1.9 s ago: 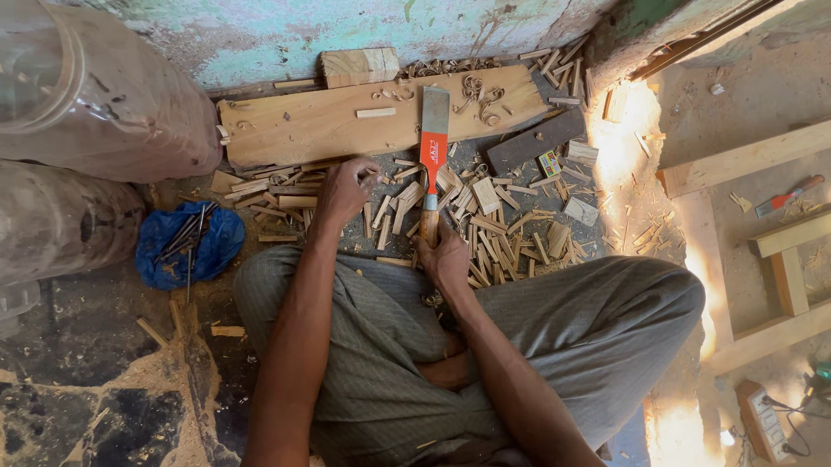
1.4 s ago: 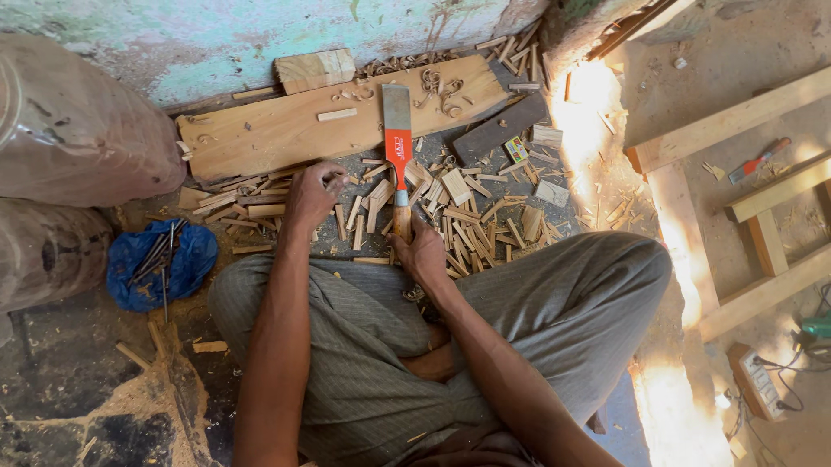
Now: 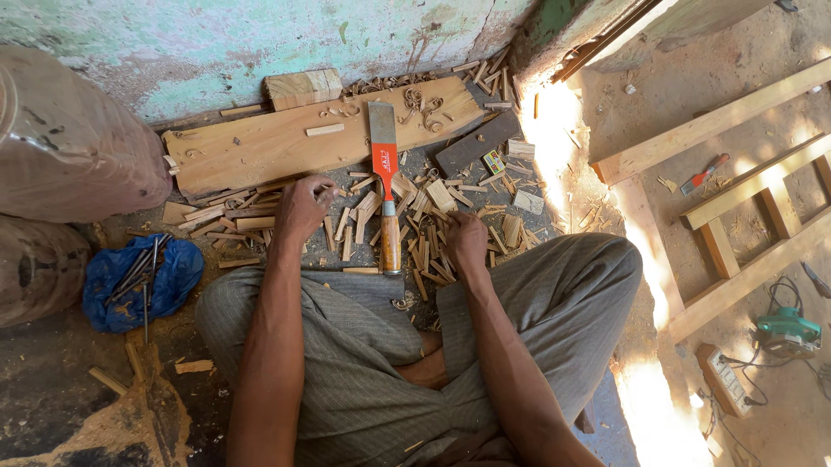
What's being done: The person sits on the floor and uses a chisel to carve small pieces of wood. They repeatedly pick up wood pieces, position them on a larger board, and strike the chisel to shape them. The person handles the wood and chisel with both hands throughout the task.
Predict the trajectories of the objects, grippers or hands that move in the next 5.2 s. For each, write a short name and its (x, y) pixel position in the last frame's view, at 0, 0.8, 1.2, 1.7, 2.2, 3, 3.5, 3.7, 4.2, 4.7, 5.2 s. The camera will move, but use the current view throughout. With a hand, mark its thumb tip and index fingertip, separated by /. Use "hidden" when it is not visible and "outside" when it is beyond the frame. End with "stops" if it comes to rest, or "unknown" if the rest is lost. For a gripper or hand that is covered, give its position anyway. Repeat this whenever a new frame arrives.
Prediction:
wide chisel with orange blade and wooden handle: (387, 187) (387, 187) (387, 187) (387, 187) (387, 187) (386, 190) (390, 195) (394, 192) (360, 187) (365, 201) (362, 194)
small wooden peg: (449, 219) (387, 215) (391, 208) (385, 207) (394, 219) (308, 116) stops
left hand: (337, 194)/(336, 190) (383, 215)/(389, 208) (378, 215)/(385, 202) (374, 209)/(379, 201) (394, 233)/(402, 214) (311, 135)/(312, 118) (325, 141)/(320, 130) (325, 141)/(311, 121) (322, 152)/(269, 109) (311, 149)/(267, 106) (318, 142)/(259, 102)
right hand: (454, 216)/(449, 216) (404, 223)/(397, 217) (411, 217)/(403, 209) (408, 217)/(400, 211) (398, 226)/(396, 223) (382, 243)/(399, 216) (388, 253)/(407, 227) (396, 248)/(408, 227) (385, 244)/(388, 219) (392, 246)/(392, 230) (387, 238)/(391, 221)

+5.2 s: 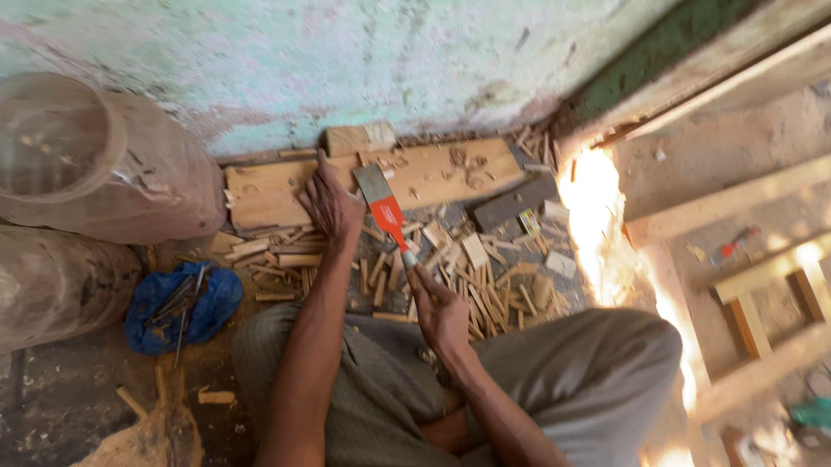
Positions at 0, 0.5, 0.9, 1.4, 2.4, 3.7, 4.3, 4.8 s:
wide chisel with orange blade and wooden handle: (400, 241) (403, 249) (397, 244) (427, 245) (418, 246) (408, 251) stops
left hand: (361, 185)/(313, 145) (367, 179)/(311, 148) (367, 182)/(313, 149) (369, 185)/(355, 150) (369, 186)/(354, 159) (365, 187)/(320, 148) (363, 188)/(313, 148) (360, 193)/(313, 152)
right hand: (418, 287)/(423, 269) (409, 277)/(413, 263) (400, 277)/(404, 261) (422, 293)/(438, 266) (423, 306)/(432, 277) (424, 297)/(427, 281) (420, 300)/(425, 271) (423, 299)/(420, 285)

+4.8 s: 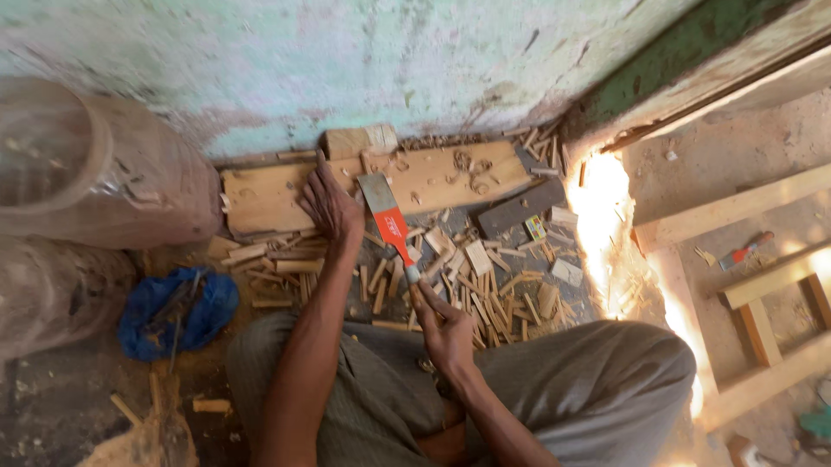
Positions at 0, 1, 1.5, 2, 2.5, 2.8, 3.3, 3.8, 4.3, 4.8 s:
wide chisel with orange blade and wooden handle: (404, 253) (404, 247) (392, 232) (441, 242) (438, 240) (424, 233) (407, 252) (400, 242) (392, 233) (394, 238)
left hand: (361, 194)/(313, 152) (355, 192)/(312, 148) (356, 196)/(312, 149) (360, 179)/(368, 166) (370, 188)/(373, 173) (370, 186)/(342, 152) (365, 189)/(315, 149) stops
right hand: (423, 305)/(420, 291) (417, 282)/(418, 263) (408, 275)/(404, 258) (444, 288)/(452, 267) (434, 304)/(449, 271) (432, 303)/(441, 270) (424, 304)/(421, 288) (419, 299)/(421, 278) (409, 285)/(409, 268) (405, 282)/(403, 265)

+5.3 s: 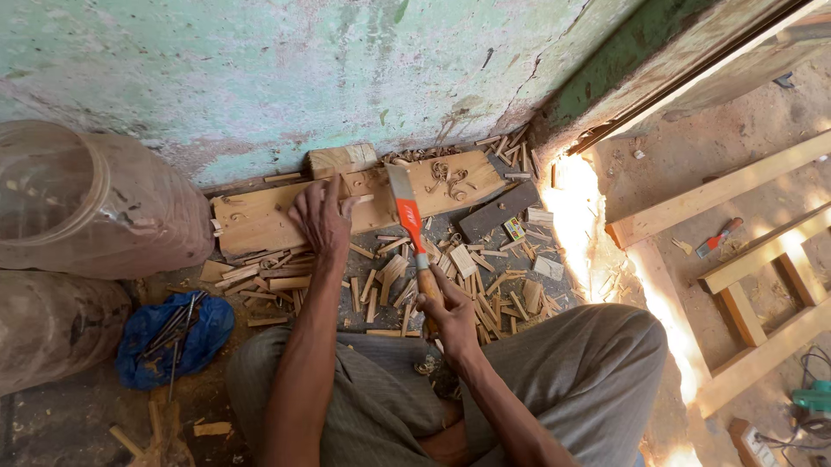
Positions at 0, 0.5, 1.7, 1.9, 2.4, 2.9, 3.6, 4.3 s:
wide chisel with orange blade and wooden handle: (417, 241) (425, 250) (392, 264) (385, 251) (384, 251) (423, 252) (396, 248) (391, 263)
left hand: (354, 197)/(331, 172) (353, 204)/(352, 185) (349, 209)/(297, 175) (342, 208)/(298, 176) (333, 196)/(292, 157) (351, 201)/(343, 178) (347, 210)/(312, 179) (341, 214)/(301, 175)
right hand: (422, 295)/(433, 264) (430, 308)/(441, 278) (407, 305)/(407, 288) (408, 305)/(406, 287) (396, 287)/(396, 269) (424, 301)/(439, 271) (412, 300)/(413, 283) (411, 305)/(409, 293)

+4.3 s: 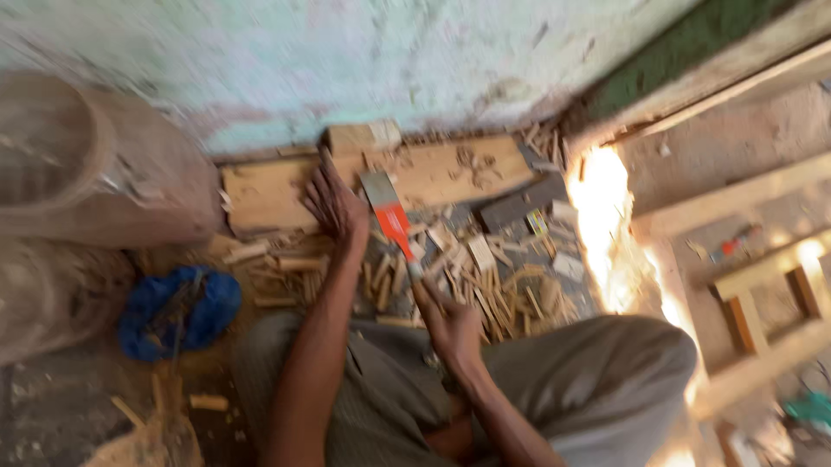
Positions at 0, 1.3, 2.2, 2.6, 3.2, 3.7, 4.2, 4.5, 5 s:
wide chisel with orange blade and wooden handle: (405, 248) (439, 241) (403, 234) (409, 248) (402, 227) (427, 242) (432, 239) stops
small wooden peg: (367, 163) (361, 159) (363, 165) (362, 161) (353, 158) (365, 151) (394, 209) (417, 260) (427, 251)
left hand: (355, 191)/(317, 147) (367, 181)/(368, 164) (355, 192)/(364, 175) (358, 187)/(363, 174) (358, 186)/(351, 153) (359, 174)/(368, 150) (381, 196)/(392, 200) (414, 251)/(417, 250) (388, 221)/(396, 230)
right hand: (423, 294)/(421, 280) (434, 298)/(447, 267) (417, 289)/(420, 273) (419, 295)/(420, 274) (415, 277)/(421, 252) (431, 293)/(443, 267) (431, 276)/(442, 261) (430, 271)/(424, 260) (433, 250)/(430, 260)

